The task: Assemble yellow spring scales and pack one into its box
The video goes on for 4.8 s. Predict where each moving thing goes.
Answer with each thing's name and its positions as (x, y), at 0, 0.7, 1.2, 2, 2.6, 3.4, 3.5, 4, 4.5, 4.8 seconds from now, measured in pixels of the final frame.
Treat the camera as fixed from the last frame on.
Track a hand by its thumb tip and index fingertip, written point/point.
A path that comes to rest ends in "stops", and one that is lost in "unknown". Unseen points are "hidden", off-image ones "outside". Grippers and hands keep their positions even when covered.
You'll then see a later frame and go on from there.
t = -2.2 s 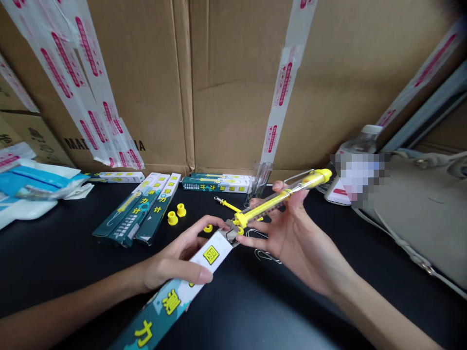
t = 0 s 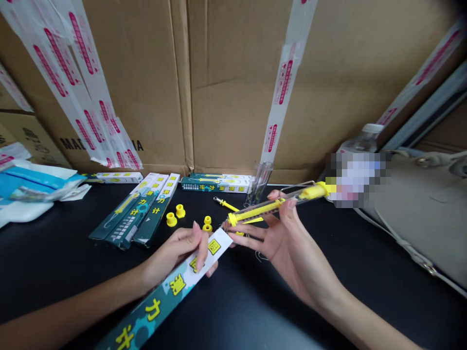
assembled yellow spring scale: (277, 204) (275, 207) (293, 205) (294, 204) (308, 199) (307, 196) (307, 196) (311, 190) (305, 190) (316, 186)
teal and white scale box: (169, 292) (176, 294) (177, 296) (177, 301) (158, 289) (173, 294) (171, 292) (162, 295) (159, 288) (158, 291)
left hand: (209, 232)/(202, 267) (227, 268)/(221, 210) (229, 272)/(228, 222) (230, 285)/(233, 251) (216, 261)/(224, 227) (241, 229)/(241, 240) (238, 226)/(239, 239) (238, 230)/(234, 249) (237, 236)/(235, 249) (239, 245)/(233, 236)
right hand: (284, 195)/(269, 199) (280, 199)/(268, 199) (283, 200)/(274, 201) (290, 198)/(277, 198) (310, 191)/(290, 194) (325, 183)/(295, 188) (323, 182)/(294, 188) (311, 185)/(292, 187) (310, 186)/(289, 187) (317, 182)/(296, 186)

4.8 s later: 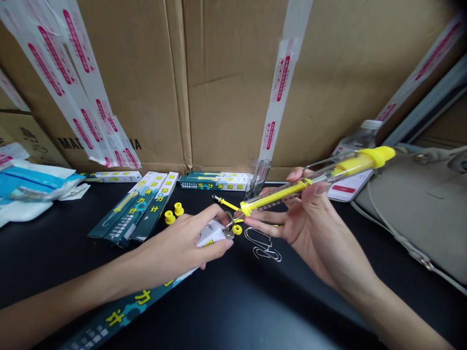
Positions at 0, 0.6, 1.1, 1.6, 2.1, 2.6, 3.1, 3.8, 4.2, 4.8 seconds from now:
assembled yellow spring scale: (310, 182) (310, 188) (296, 197) (257, 215) (249, 221) (247, 222) (246, 224) (241, 228) (240, 229) (234, 233)
left hand: (236, 242)/(230, 234) (239, 251)/(220, 221) (237, 251)/(217, 218) (235, 259)/(222, 226) (234, 256)/(220, 228) (234, 255)/(221, 227) (232, 256)/(220, 229) (229, 254)/(219, 226) (228, 257)/(220, 229) (229, 253)/(227, 218)
right hand: (310, 177)/(291, 182) (311, 182)/(289, 187) (295, 194)/(274, 193) (243, 224)/(233, 222) (235, 233)/(239, 219) (239, 224)/(244, 203) (233, 237)/(246, 207) (235, 232)/(236, 215) (231, 239)/(235, 224) (228, 243)/(223, 228)

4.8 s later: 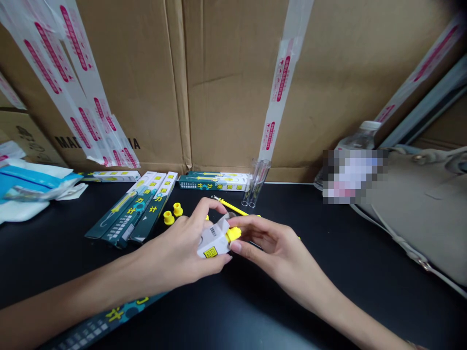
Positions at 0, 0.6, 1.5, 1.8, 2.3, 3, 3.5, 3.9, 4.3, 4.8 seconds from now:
assembled yellow spring scale: (233, 234) (232, 235) (285, 214) (284, 211) (287, 211) (286, 209) (284, 210) (291, 209) (289, 209) (283, 213)
teal and white scale box: (152, 296) (153, 300) (210, 227) (222, 214) (226, 210) (226, 211) (224, 213) (231, 215) (228, 213) (223, 213)
left hand: (228, 254)/(226, 218) (227, 258)/(220, 208) (169, 188)/(182, 197) (158, 201)/(172, 200) unknown
right hand: (228, 245)/(222, 229) (225, 247)/(222, 232) (274, 215)/(273, 203) (277, 210)/(276, 201) (276, 210)/(275, 199) (277, 209)/(277, 197) (277, 210)/(275, 198) (280, 208)/(283, 195) (280, 208)/(282, 195) (274, 213)/(275, 198)

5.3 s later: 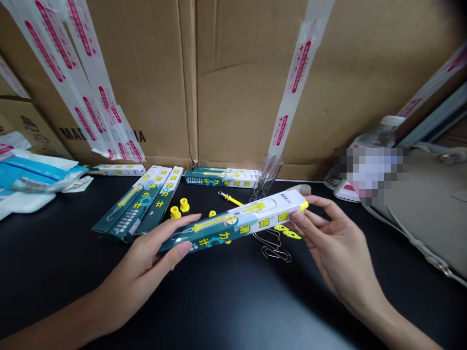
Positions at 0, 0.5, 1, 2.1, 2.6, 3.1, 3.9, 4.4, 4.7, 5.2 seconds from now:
teal and white scale box: (235, 223) (233, 225) (236, 225) (227, 233) (227, 231) (226, 231) (171, 190) (145, 180) (137, 179) (145, 182)
left hand: (191, 238)/(196, 217) (198, 240)/(198, 221) (192, 230)/(197, 228) (189, 228)/(193, 227) (189, 228)/(192, 227) (192, 233)/(193, 228) (151, 201)/(153, 186) (131, 189)/(131, 177) (124, 183)/(123, 172) (132, 194)/(133, 182)
right hand: (293, 210)/(300, 199) (289, 215)/(289, 214) (308, 208)/(305, 188) (295, 214)/(291, 200) (293, 214)/(282, 196) (279, 225)/(278, 196) (270, 243)/(266, 208) (267, 247)/(256, 224) (268, 250)/(255, 228) (268, 253)/(253, 237)

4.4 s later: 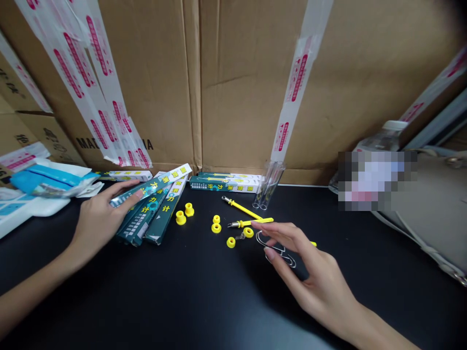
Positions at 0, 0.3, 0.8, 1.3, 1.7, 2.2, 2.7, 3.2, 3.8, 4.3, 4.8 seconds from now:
teal and white scale box: (153, 186) (146, 184) (153, 187) (147, 187) (149, 193) stops
yellow flanged cap: (189, 209) (189, 209) (189, 209) (189, 209) (189, 209) (189, 209) (189, 209) (189, 209) (189, 209) (194, 211) (208, 210)
left hand: (141, 194)/(140, 183) (134, 189)/(133, 178) (141, 198)/(142, 187) (138, 190)/(149, 200) (139, 194)/(141, 185) (121, 225)/(135, 193) (117, 235)/(134, 201) (125, 242)/(142, 199) (149, 230)/(172, 211) (181, 211)/(198, 211) (200, 205)/(215, 205)
right hand: (270, 251)/(259, 227) (271, 254)/(258, 232) (271, 256)/(256, 241) (270, 256)/(257, 245) (270, 257)/(254, 253) (269, 258)/(253, 255) (268, 258)/(253, 256) (269, 253)/(254, 247) (274, 226)/(260, 220) (256, 219)/(242, 213) (259, 218)/(250, 214)

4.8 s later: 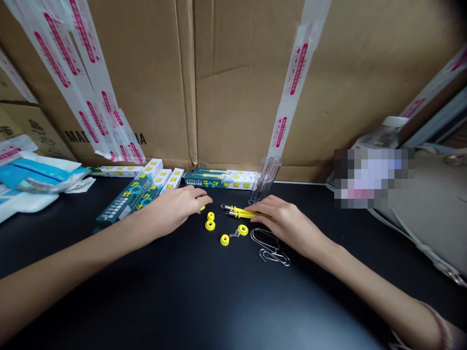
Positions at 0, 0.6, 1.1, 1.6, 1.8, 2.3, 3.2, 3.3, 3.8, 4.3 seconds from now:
yellow rod with spring: (242, 215) (249, 215) (249, 215) (249, 215) (249, 215) (249, 215) (249, 215) (249, 215) (248, 214) (255, 210)
small yellow ring nut: (225, 239) (224, 238) (222, 237) (215, 239) (215, 236) (213, 233) (212, 230) stops
flat yellow plastic tabs: (295, 236) (295, 236) (281, 231) (264, 235) stops
metal wire loops and hooks: (270, 248) (270, 248) (270, 248) (266, 259) stops
left hand: (194, 202)/(210, 202) (227, 242)/(237, 234) (216, 241)/(228, 233) (216, 240)/(224, 240) (214, 236)/(226, 233) (220, 237)/(227, 231) (202, 226)/(221, 223) (205, 228)/(221, 221) (196, 223)/(211, 243) (194, 220)/(218, 228)
right hand: (254, 215)/(245, 211) (282, 218)/(271, 217) (286, 236)/(281, 231) (265, 244)/(264, 237) (268, 244)/(265, 233) (256, 228)/(249, 224) (273, 212)/(265, 208) (269, 215)/(262, 210) (262, 218)/(260, 218) (267, 215)/(265, 213)

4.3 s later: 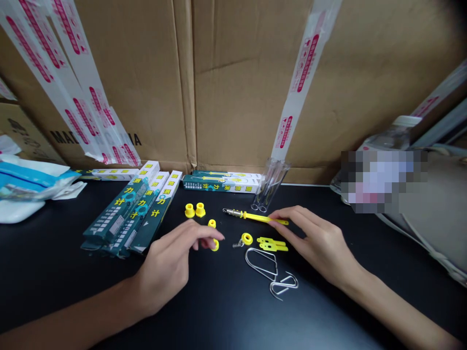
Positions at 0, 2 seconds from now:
yellow rod with spring: (260, 219) (230, 234)
left hand: (194, 234)/(221, 243) (212, 236)/(219, 237)

